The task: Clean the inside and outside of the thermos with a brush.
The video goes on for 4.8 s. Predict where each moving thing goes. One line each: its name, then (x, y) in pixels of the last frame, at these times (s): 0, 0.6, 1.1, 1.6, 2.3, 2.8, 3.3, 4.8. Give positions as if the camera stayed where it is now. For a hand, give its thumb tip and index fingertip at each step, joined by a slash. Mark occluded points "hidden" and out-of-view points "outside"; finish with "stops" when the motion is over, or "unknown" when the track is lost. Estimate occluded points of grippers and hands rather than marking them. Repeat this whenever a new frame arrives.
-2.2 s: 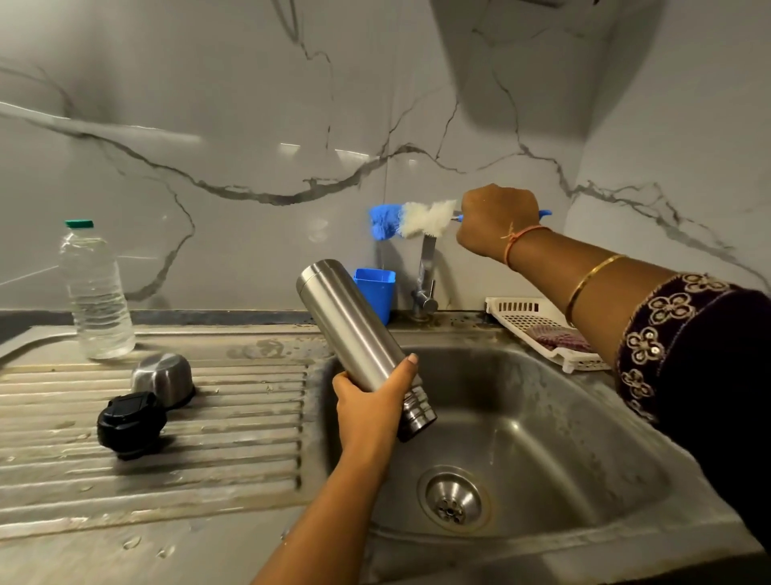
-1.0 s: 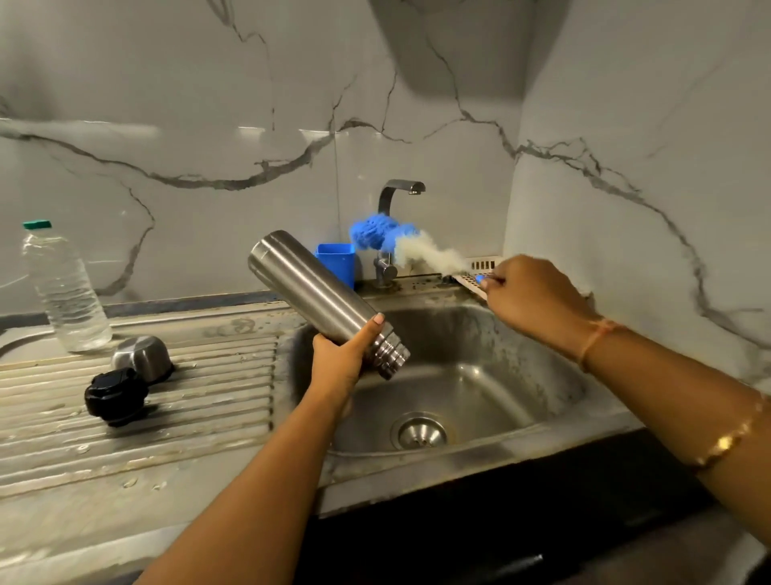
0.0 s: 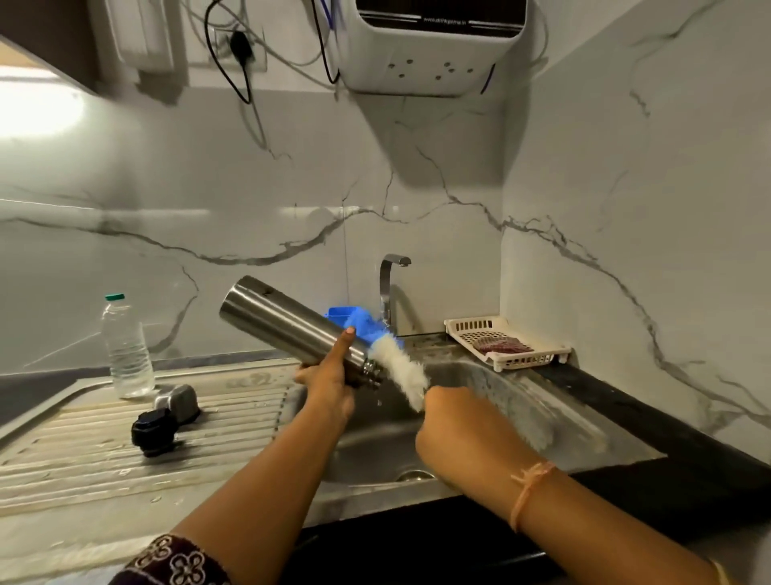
stainless steel thermos: (300, 332) (321, 327) (346, 314) (325, 324) (328, 320) (306, 341) (330, 336) (312, 375)
blue and white bottle brush: (400, 365) (403, 374) (422, 375) (411, 373) (417, 366) (403, 376) (409, 360) (458, 375)
left hand: (357, 332)/(319, 350) (352, 329)/(334, 336) (381, 337)/(345, 322) (364, 330)/(337, 340) (375, 325)/(339, 332) (358, 325)/(321, 356) (359, 316)/(342, 340) (341, 361)/(328, 374)
right hand: (434, 408)/(424, 397) (432, 410)/(423, 410) (456, 406)/(450, 414) (453, 418)/(431, 410) (452, 405)/(433, 379) (433, 428)/(420, 420) (439, 396)/(417, 376) (497, 397)/(514, 404)

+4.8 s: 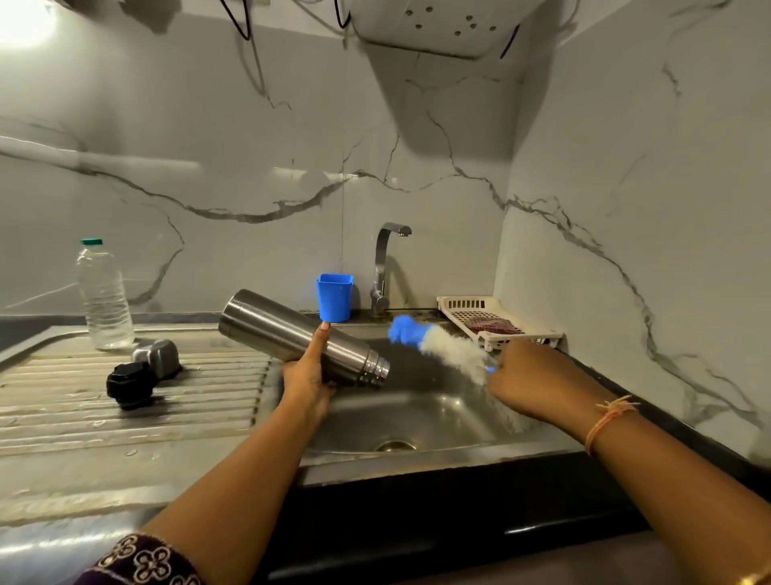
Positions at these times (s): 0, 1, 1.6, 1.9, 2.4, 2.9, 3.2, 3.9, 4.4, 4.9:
stainless steel thermos: (301, 339) (304, 326) (308, 324) (305, 330) (317, 334) (323, 331) (335, 338) (339, 335) (334, 325) (319, 324)
blue and white bottle brush: (455, 350) (351, 256) (349, 224) (354, 239) (365, 246) (372, 259) (394, 307) (388, 356) (374, 344) (372, 328)
left hand: (332, 327)/(317, 339) (341, 331)/(293, 331) (336, 322)/(297, 325) (326, 323)/(294, 333) (334, 324)/(308, 339) (318, 312)/(330, 334) (314, 322)/(346, 334) (316, 328)/(348, 344) (314, 323)/(346, 327) (295, 309)/(335, 318)
right hand: (493, 375)/(512, 383) (374, 239)/(377, 237) (371, 215)/(382, 211) (374, 236)/(382, 228) (384, 242)/(392, 236) (409, 274)/(414, 286) (461, 330)/(449, 328) (463, 385)/(448, 372) (453, 369)/(437, 350) (449, 357)/(433, 336)

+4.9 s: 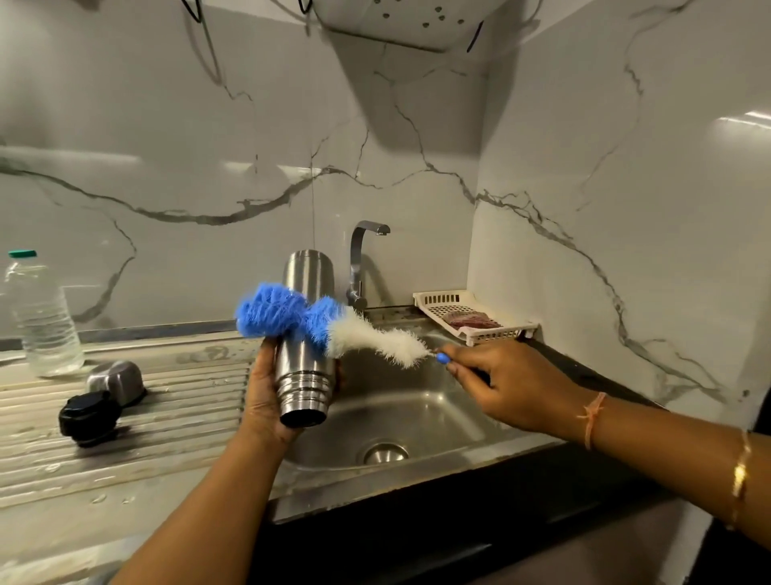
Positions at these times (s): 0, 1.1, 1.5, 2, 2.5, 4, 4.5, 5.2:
stainless steel thermos: (306, 335) (324, 344) (317, 349) (319, 352) (318, 359) (331, 366) (342, 372) (337, 357)
blue and white bottle brush: (365, 337) (387, 324) (369, 356) (371, 367) (370, 353) (378, 336) (395, 314) (374, 317)
left hand: (280, 322)/(320, 326) (308, 329)/(337, 339) (281, 344)/(317, 349) (284, 363)/(324, 355) (289, 338)/(326, 348) (303, 340)/(347, 345) (328, 339)/(358, 358) (319, 339)/(351, 345)
right hand: (448, 362)/(428, 341) (462, 343)/(448, 326) (462, 372)/(441, 352) (464, 375)/(444, 357) (461, 367)/(441, 349) (455, 359)/(435, 344) (477, 323)/(461, 311) (452, 327)/(433, 314)

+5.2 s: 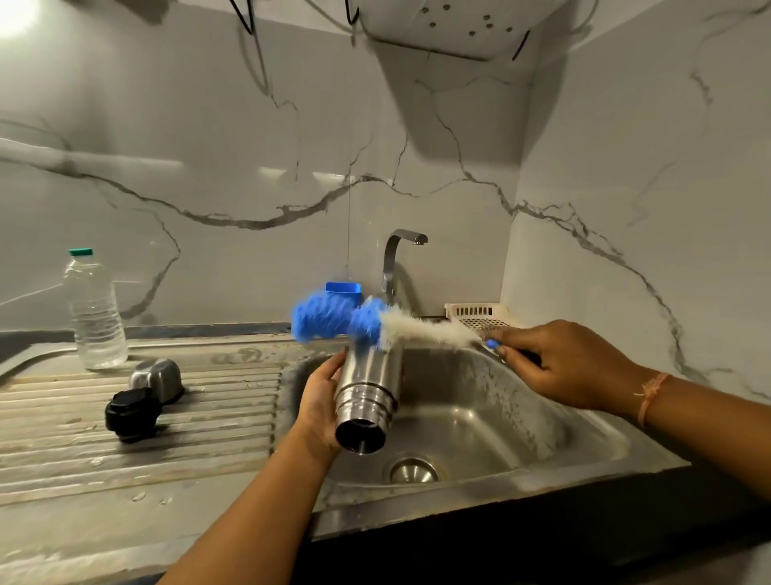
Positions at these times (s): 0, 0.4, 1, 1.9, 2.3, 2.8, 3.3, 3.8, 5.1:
stainless steel thermos: (373, 368) (380, 362) (376, 371) (362, 366) (358, 367) (366, 364) (361, 370) (360, 373) (355, 387)
blue and white bottle brush: (413, 329) (427, 308) (426, 311) (432, 283) (386, 261) (356, 269) (369, 239) (386, 259) (444, 324)
left hand: (356, 349)/(387, 356) (385, 384)/(405, 366) (360, 352)/(394, 362) (398, 369)/(355, 352) (390, 381)/(344, 357) (394, 383)/(351, 359) (392, 382)/(347, 362) (390, 383)/(343, 358) (387, 391)/(343, 368)
right hand: (497, 344)/(475, 329) (496, 327)/(483, 316) (503, 322)/(485, 305) (488, 291)/(495, 299) (419, 259)/(423, 262) (375, 262)/(381, 256) (398, 235)/(406, 233) (413, 257)/(419, 255) (530, 347)/(517, 339)

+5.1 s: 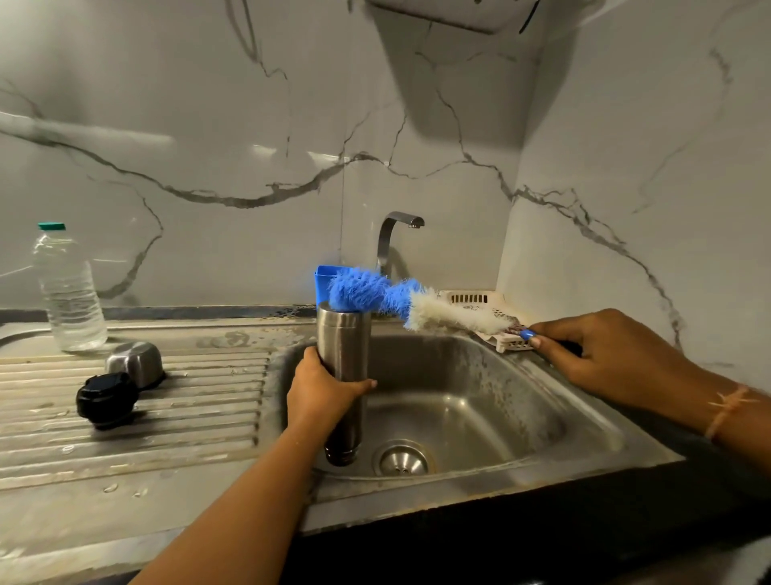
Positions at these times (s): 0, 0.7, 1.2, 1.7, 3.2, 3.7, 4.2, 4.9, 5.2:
stainless steel thermos: (345, 375) (347, 377) (347, 372) (342, 372) (253, 302) (227, 292) stops
blue and white bottle brush: (440, 312) (445, 314) (457, 301) (455, 306) (379, 317) (368, 316) stops
left hand: (378, 380)/(333, 355) (379, 381)/(335, 355) (380, 373)/(333, 352) (355, 345)/(326, 361) (294, 293)/(243, 278) (258, 289)/(209, 267) (253, 292)/(204, 265) (258, 309)/(175, 265) (254, 338)/(181, 286)
right hand: (530, 338)/(516, 330) (529, 340)/(516, 329) (534, 327)/(524, 329) (523, 338)/(525, 368) (411, 351)/(409, 366) (403, 342)/(402, 359) stops

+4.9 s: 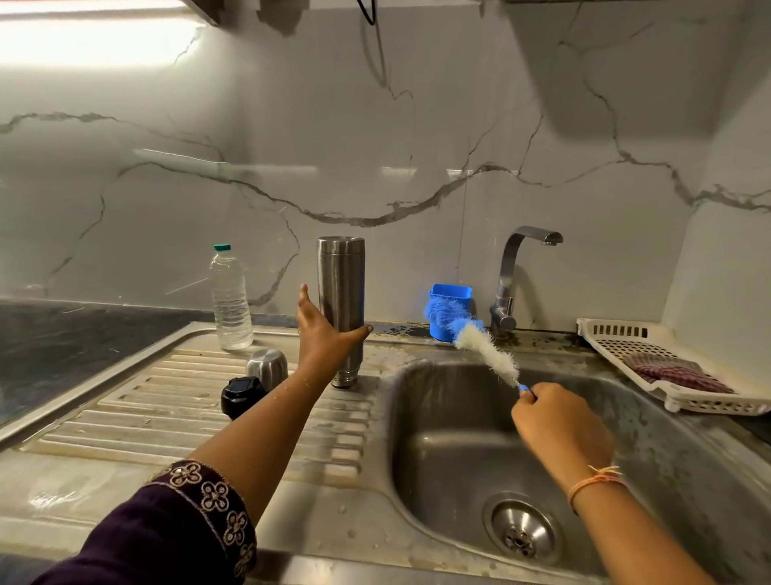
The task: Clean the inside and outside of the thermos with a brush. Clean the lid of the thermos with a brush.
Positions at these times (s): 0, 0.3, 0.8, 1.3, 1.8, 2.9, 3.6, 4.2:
blue and white bottle brush: (484, 349) (486, 352) (501, 364) (515, 333) (485, 274) (500, 225) (509, 283) (552, 389)
black thermos stopper lid: (242, 396) (242, 396) (246, 393) (402, 385) (403, 385) (400, 382) (416, 383) (431, 396)
left hand: (372, 328)/(304, 282) (365, 358)/(306, 302) (276, 405)/(253, 375) (427, 368)/(398, 365) (425, 371)/(403, 367) (414, 367)/(409, 356) (452, 392)/(419, 358) (450, 385)/(432, 373)
right hand: (531, 385)/(529, 407) (532, 388)/(528, 407) (547, 405)/(546, 431) (569, 375)/(571, 396) (516, 260)/(525, 259) (543, 227)/(550, 230) (569, 301)/(578, 316) (674, 436)/(651, 421)

